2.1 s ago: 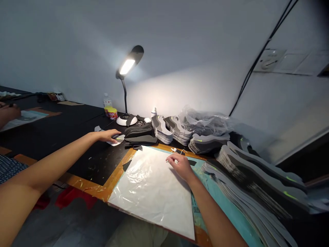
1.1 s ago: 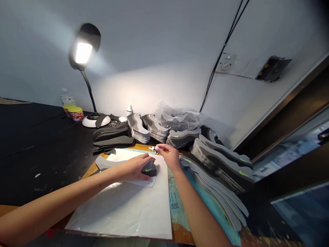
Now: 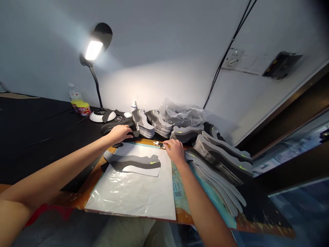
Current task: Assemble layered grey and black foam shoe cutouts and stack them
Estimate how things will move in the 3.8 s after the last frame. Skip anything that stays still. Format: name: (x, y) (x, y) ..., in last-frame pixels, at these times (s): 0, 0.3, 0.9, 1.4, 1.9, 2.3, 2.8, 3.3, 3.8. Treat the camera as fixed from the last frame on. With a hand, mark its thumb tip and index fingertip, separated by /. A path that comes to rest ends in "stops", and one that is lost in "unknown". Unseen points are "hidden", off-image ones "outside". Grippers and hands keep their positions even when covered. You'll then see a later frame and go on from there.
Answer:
black foam strip: (123, 136) (127, 144) (137, 164) (139, 163) stops
left hand: (134, 135)/(133, 133) (140, 145)/(142, 140) (151, 168)/(152, 162) (150, 170)/(151, 164) stops
right hand: (166, 144)/(163, 143) (177, 134)/(173, 134) (160, 156)/(157, 158) (157, 160)/(157, 164) (156, 162)/(159, 165) (157, 163)/(159, 165) (157, 163)/(160, 166) (158, 162)/(159, 163) (160, 164)/(162, 164)

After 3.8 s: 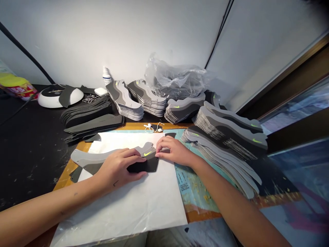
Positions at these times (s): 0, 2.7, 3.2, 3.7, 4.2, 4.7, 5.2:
left hand: (145, 169)/(145, 161) (142, 172)/(143, 161) (143, 172)/(143, 162) (144, 170)/(143, 160) (145, 169)/(144, 159) (145, 166)/(146, 159) (143, 162)/(146, 160)

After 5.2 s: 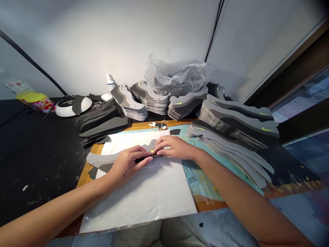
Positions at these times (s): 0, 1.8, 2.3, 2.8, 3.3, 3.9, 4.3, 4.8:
left hand: (151, 158)/(153, 157) (151, 164)/(152, 155) stops

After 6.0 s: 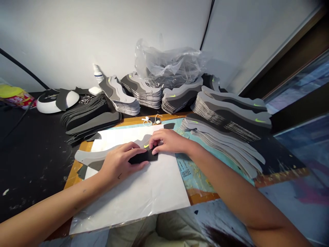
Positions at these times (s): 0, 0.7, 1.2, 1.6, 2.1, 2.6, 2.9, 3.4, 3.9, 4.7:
grey wavy shoe cutout with green logo: (112, 150) (116, 152) (119, 152) (120, 151) (119, 152) (120, 151) (119, 152) stops
left hand: (145, 160)/(146, 151) (142, 158)/(143, 148) (129, 153)/(132, 150) (130, 156)/(128, 159) (131, 157)/(127, 160) (130, 158)/(128, 160) (130, 159)/(128, 161) (130, 160)/(129, 161) (131, 159)/(129, 160) (128, 160)/(129, 162)
right hand: (153, 153)/(152, 150) (151, 154)/(150, 156) (148, 157)/(147, 155) (148, 153)/(145, 153) (148, 155)/(146, 156) (141, 156)/(146, 152) (141, 160)/(146, 154) (144, 159)/(145, 155) (145, 157)/(145, 156) (136, 164)/(141, 161)

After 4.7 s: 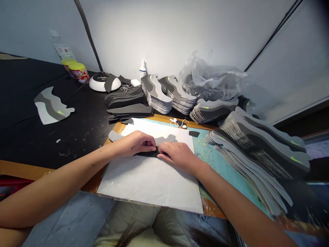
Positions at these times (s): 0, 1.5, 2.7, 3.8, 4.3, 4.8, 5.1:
black foam strip: (145, 153) (143, 151) (138, 149) (138, 148) (141, 147) (143, 147) (148, 148)
left hand: (156, 150)/(154, 152) (147, 146)/(142, 146) (137, 148)/(135, 145) (138, 150)/(138, 148) (141, 156)/(137, 148) (143, 152)/(137, 146) (152, 144)/(147, 138)
right hand: (158, 155)/(163, 155) (153, 151)/(160, 154) (147, 179)/(141, 149) (146, 179)/(140, 150) (146, 180)/(141, 148) (250, 181)/(217, 143) outside/(285, 200)

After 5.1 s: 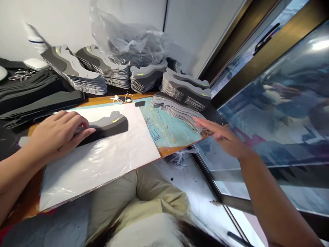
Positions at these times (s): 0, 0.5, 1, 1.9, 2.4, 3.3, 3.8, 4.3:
grey wavy shoe cutout with green logo: (91, 126) (91, 125) (88, 125) (90, 119) (170, 97) (141, 121) (129, 101) (98, 65)
black foam strip: (92, 137) (93, 136) (90, 135) (98, 133) (185, 100) (143, 110) (128, 91) hidden
left hand: (93, 130)/(87, 128) (97, 134)/(90, 120) (98, 137)/(92, 119) (79, 126)/(76, 118) unknown
right hand: (214, 135)/(196, 120) (223, 143)/(208, 124) (210, 137)/(199, 126) (120, 110)/(124, 112) (156, 59)/(150, 64) (145, 129)/(142, 103) (151, 101)/(165, 67) (171, 83)/(167, 87)

